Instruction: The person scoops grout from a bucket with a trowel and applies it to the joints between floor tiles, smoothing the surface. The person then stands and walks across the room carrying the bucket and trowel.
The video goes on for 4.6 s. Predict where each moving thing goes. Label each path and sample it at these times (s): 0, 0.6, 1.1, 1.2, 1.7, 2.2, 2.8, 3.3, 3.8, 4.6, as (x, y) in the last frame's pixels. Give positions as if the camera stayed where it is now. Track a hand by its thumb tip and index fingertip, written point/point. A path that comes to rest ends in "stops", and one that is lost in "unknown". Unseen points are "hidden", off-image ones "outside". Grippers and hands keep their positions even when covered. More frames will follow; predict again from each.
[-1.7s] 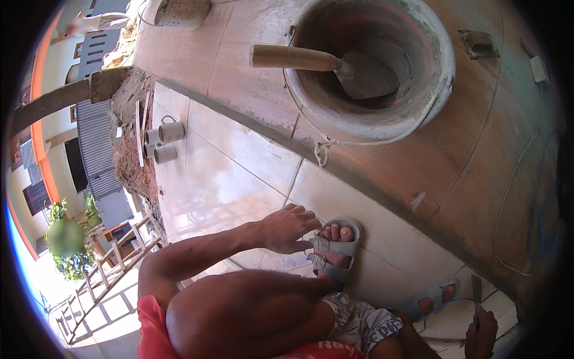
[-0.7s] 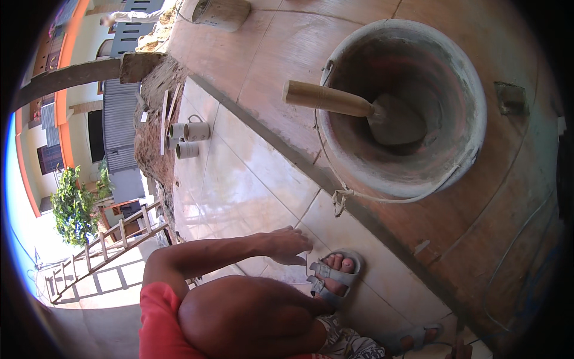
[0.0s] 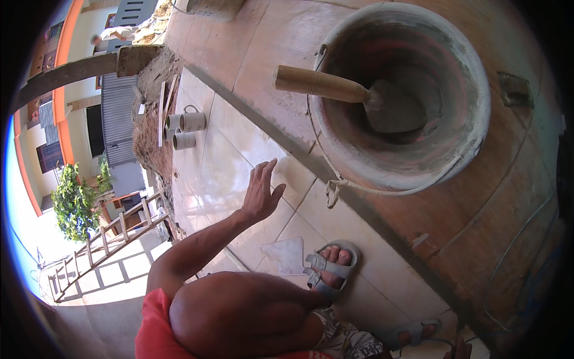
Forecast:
metal putty knife with black handle: (460, 334) (431, 290) (299, 141) (291, 137) (328, 170) (366, 210) (462, 337) (452, 303) (454, 311) (439, 325)
left hand: (282, 187)/(276, 161) (270, 158)/(252, 143) (273, 156)/(257, 144) (272, 155)/(257, 144) (271, 155)/(256, 144) (272, 154)/(257, 143) (260, 150)/(248, 140) (254, 154)/(244, 139) (266, 157)/(259, 141) (265, 160)/(260, 144)
right hand: (451, 354)/(457, 341) (445, 318)/(441, 295) (323, 159)/(311, 144) (314, 147)/(304, 136) (351, 186)/(338, 172) (387, 231)/(377, 215) (454, 355)/(465, 336) (456, 331)/(457, 308) (434, 334)/(456, 314) (422, 353)/(438, 332)

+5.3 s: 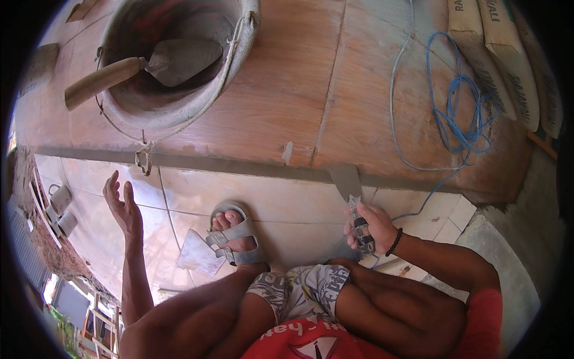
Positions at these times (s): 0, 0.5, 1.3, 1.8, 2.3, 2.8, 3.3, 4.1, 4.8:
metal putty knife with black handle: (353, 199) (386, 196) (356, 199) (377, 225) (373, 224) (381, 223) (377, 219) (389, 221) (397, 206)
grey grout bucket with wire handle: (179, 56) (179, 56) (179, 56) (179, 56) (179, 56) (179, 56) (179, 56) (202, 23) (201, 14)
left hand: (126, 182)/(116, 170) (125, 177)/(117, 163) (127, 174)/(119, 161) (123, 171)/(115, 156) (127, 167)/(118, 151) (95, 147)/(107, 130) (111, 123)/(118, 116) (160, 107)/(160, 80) (45, 192)/(43, 166)
right hand: (360, 205)/(347, 215) (396, 226)/(392, 198) (369, 228)/(366, 202) (392, 239)/(386, 224) (385, 242)/(385, 231) (396, 251)/(390, 232) (393, 248)/(387, 226) (403, 253)/(401, 224) (407, 228)/(400, 198)

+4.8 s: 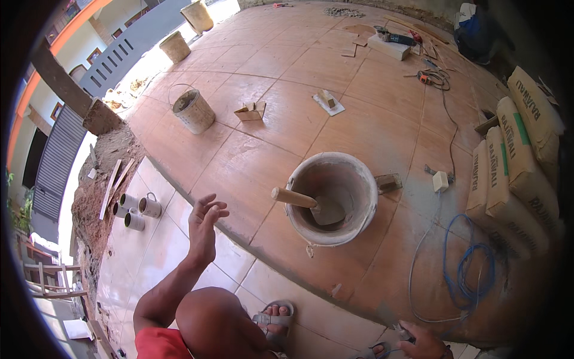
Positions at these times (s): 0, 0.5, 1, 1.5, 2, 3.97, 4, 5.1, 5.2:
metal putty knife with black handle: (397, 328) (421, 294) (451, 337) (432, 322) (448, 346) hidden hidden outside outside
left hand: (219, 211)/(218, 199) (317, 338)/(338, 315) (337, 331)/(352, 310) (323, 319)/(337, 297) (338, 319)/(352, 296) (329, 338)/(345, 314) (330, 338)/(345, 315) (332, 319)/(346, 299) (333, 318)/(347, 298)
right hand: (401, 343)/(401, 325) (420, 315)/(426, 290) outside outside/(400, 354) outside unknown

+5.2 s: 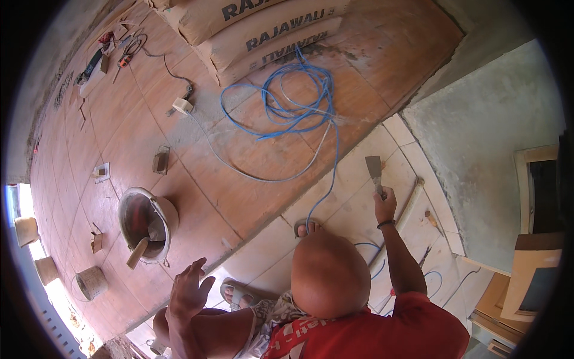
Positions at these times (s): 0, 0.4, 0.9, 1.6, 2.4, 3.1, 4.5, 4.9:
metal putty knife with black handle: (377, 177) (374, 175) (362, 162) (358, 146) (363, 144) hidden (369, 157) (369, 157)
left hand: (211, 281)/(202, 261) (208, 278)/(201, 259) (208, 279)/(201, 258) (209, 278)/(202, 257) (217, 274)/(208, 257) (218, 276)/(210, 264) (277, 313)/(278, 302) (238, 299)/(235, 294)
right hand: (374, 193)/(380, 189) (374, 193)/(379, 188) (364, 179)/(369, 174) (366, 161)/(370, 153) (365, 161)/(376, 169) (307, 273)/(306, 268) (232, 314)/(251, 299) (318, 351)/(315, 345)

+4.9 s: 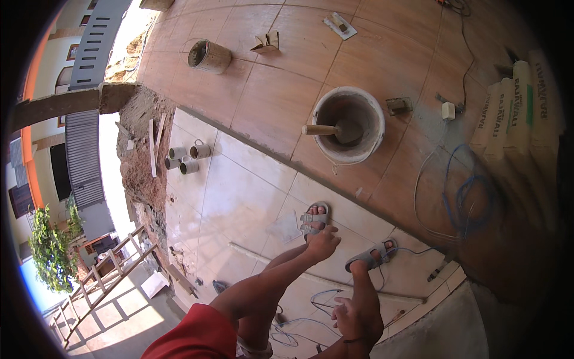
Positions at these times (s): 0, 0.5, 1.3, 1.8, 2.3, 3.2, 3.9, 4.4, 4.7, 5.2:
grey grout bucket with wire handle: (348, 125) (348, 125) (275, 220) (190, 269) (206, 284) (210, 282) (190, 263) (182, 253) (184, 246) (195, 220)
trowel with wooden handle: (334, 131) (334, 131) (260, 199) (180, 254) (196, 277) (199, 278) (177, 255) (171, 242) (171, 237) (179, 217)
left hand: (339, 238)/(336, 228) (341, 159)/(344, 158) (240, 223)/(246, 224) (176, 265)/(182, 266) (188, 282)/(193, 281) (181, 291)/(184, 292) (159, 271)/(161, 275) (145, 251)/(147, 256) (148, 247)/(155, 248) (159, 220)/(161, 225)
right hand: (337, 309)/(335, 302) (331, 312)/(329, 307) (392, 325)/(396, 314) (425, 355)/(428, 348) (455, 349)/(456, 343) outside/(393, 348) (347, 350)/(357, 337) (392, 336)/(400, 329) (357, 336)/(364, 317) (388, 350)/(398, 341)

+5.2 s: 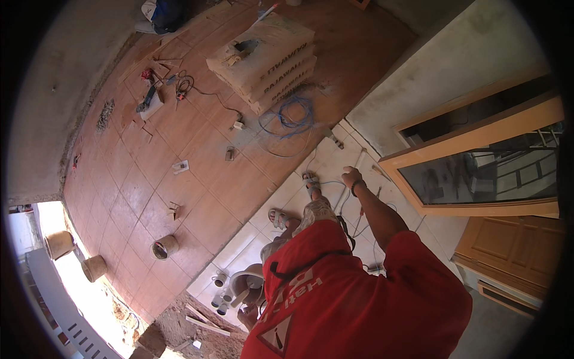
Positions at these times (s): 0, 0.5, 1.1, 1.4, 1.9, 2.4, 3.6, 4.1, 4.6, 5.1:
grey grout bucket with wire handle: (249, 285) (233, 274) (229, 266) (234, 271) (242, 277) (234, 273) (265, 285) (269, 283) stops
trowel with wooden handle: (244, 294) (227, 282) (220, 271) (227, 276) (233, 283) (224, 277) (258, 292) stops
left hand: (240, 308)/(243, 307) (221, 294)/(225, 295) (216, 286)/(219, 285) (222, 288)/(225, 287) (227, 296)/(231, 295) (216, 292)/(220, 292) (257, 304)/(258, 301) (259, 297)/(260, 296) (254, 298)/(254, 295) (258, 299)/(258, 296)
right hand: (342, 177)/(344, 170) (358, 219)/(356, 216) (360, 217)/(363, 222) (357, 209)/(357, 218) (356, 216)/(356, 219) (358, 214)/(359, 219) (367, 183)/(361, 183) (359, 175)/(353, 178) stops

